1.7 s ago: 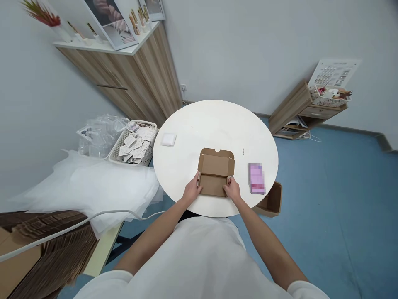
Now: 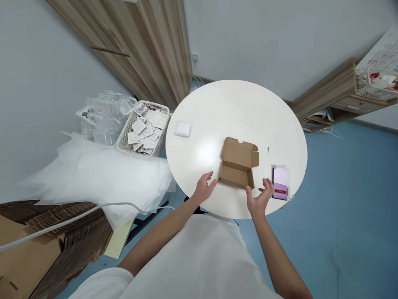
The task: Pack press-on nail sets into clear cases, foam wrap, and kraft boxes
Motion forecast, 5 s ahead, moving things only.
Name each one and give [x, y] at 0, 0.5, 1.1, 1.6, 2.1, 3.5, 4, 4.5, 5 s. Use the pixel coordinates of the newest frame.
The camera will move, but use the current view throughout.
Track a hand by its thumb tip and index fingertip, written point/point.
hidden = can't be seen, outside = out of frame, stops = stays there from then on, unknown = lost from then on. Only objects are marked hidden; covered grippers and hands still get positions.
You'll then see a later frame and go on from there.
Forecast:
kraft cardboard box: [238, 164] [238, 164] [238, 164] [238, 164] [238, 164] [238, 164] [240, 165] [236, 174] [236, 181]
white foam-wrapped packet: [183, 129] [183, 129] [184, 129] [210, 141] [244, 176] [243, 186] [243, 186] [243, 186] hidden
left hand: [215, 180]/[213, 171] [181, 136]/[175, 130] [180, 132]/[179, 132] [205, 146]/[202, 143] [233, 176]/[232, 170] [220, 152]/[218, 153] [228, 162]/[230, 154] [221, 168]/[227, 161] [222, 175]/[224, 172]
right hand: [248, 188]/[263, 179] [191, 142]/[195, 138] [188, 135]/[191, 134] [218, 150]/[220, 146] [247, 181]/[249, 178] [272, 164]/[263, 164] [259, 167]/[254, 159] [256, 181]/[253, 170] [260, 190]/[253, 179]

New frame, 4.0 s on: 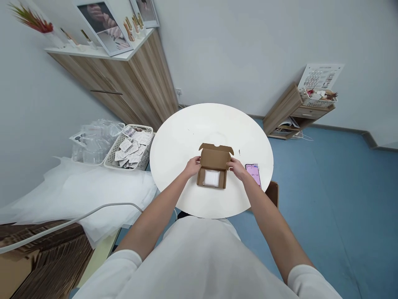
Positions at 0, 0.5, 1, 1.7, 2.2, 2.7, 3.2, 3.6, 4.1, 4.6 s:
kraft cardboard box: [214, 167] [212, 175] [212, 181] [210, 183] [211, 182] [212, 175] [211, 174] [211, 175] [211, 176] [209, 180]
left hand: [202, 164]/[204, 158] [197, 172]/[203, 165] [197, 176]/[200, 174] [198, 187]/[195, 182] [198, 192]/[200, 181] [200, 179]/[201, 176] [199, 178]/[200, 171] [199, 178]/[201, 170] [200, 177]/[199, 174] [199, 192]/[198, 185]
right hand: [227, 165]/[224, 160] [228, 177]/[224, 169] [232, 185]/[224, 177] [224, 192]/[226, 187] [228, 197]/[227, 185] [229, 172]/[230, 182] [227, 170]/[229, 179] [227, 171]/[227, 178] [228, 180]/[227, 174] [226, 196]/[224, 189]

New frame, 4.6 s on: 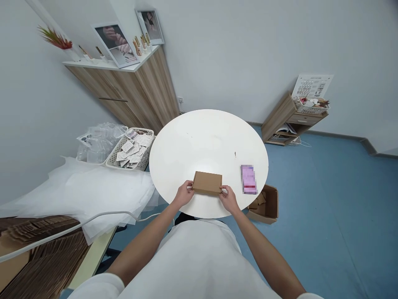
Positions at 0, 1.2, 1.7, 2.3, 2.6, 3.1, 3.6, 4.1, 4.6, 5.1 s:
kraft cardboard box: [207, 183] [212, 191] [210, 192] [240, 195] [262, 206] [263, 201] [263, 201] [263, 201] hidden hidden
left hand: [195, 191]/[195, 184] [195, 198]/[195, 188] [195, 193]/[194, 186] [259, 197]/[254, 182] [294, 210]/[287, 193] [292, 214]/[290, 204] [242, 198]/[240, 191] [158, 212]/[160, 206] [142, 197]/[143, 192] [129, 179]/[129, 176]
right hand: [221, 195]/[220, 188] [215, 198]/[220, 190] [215, 199]/[220, 189] [276, 209]/[285, 202] [312, 221]/[321, 220] [305, 225]/[313, 221] [262, 204]/[260, 196] [176, 214]/[175, 211] [157, 192]/[156, 190] [143, 177]/[143, 177]

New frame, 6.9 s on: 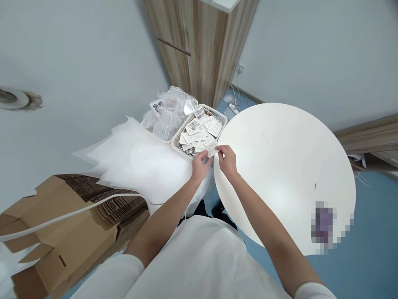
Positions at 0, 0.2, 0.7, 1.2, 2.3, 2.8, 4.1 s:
press-on nail card: [212, 152] [238, 170] [295, 225] [302, 241] [298, 234] [291, 224] [230, 164]
left hand: [212, 158]/[209, 151] [234, 180]/[235, 175] [288, 228]/[282, 226] [292, 241]/[284, 234] [283, 230]/[279, 223] [279, 227]/[277, 207] [223, 171]/[226, 157]
right hand: [222, 153]/[215, 148] [245, 176]/[238, 172] [309, 229]/[305, 216] [310, 242]/[301, 229] [309, 235]/[299, 222] [288, 234]/[292, 212] [230, 173]/[233, 161]

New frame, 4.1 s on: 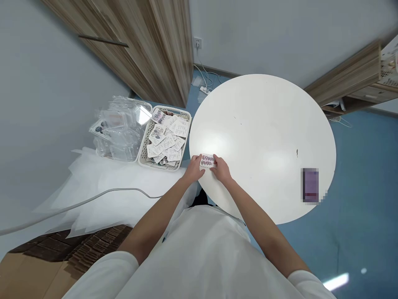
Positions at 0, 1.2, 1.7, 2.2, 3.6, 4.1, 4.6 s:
press-on nail card: [208, 161] [204, 148] [204, 150] stops
left hand: [204, 170]/[203, 154] [202, 162]/[197, 145] [201, 165]/[197, 149] [200, 170]/[198, 153] [204, 213]/[198, 203] [171, 219]/[166, 210] [99, 157]/[95, 156]
right hand: [212, 169]/[212, 155] [205, 161]/[212, 148] [206, 163]/[212, 150] [208, 167]/[213, 155] [227, 211]/[223, 201] [192, 211]/[190, 202] [126, 168]/[118, 160]

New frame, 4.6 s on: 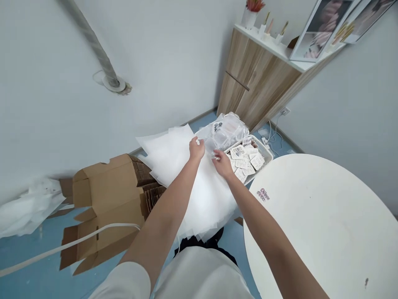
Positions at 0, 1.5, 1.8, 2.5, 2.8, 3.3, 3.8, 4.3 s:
clear plastic case: hidden [251, 198] [312, 293] outside outside outside outside outside
left hand: [203, 140]/[197, 137] [244, 199]/[240, 190] [303, 287]/[296, 274] outside outside outside outside outside
right hand: [214, 160]/[213, 151] [262, 208]/[264, 204] outside/[331, 291] outside outside outside outside outside

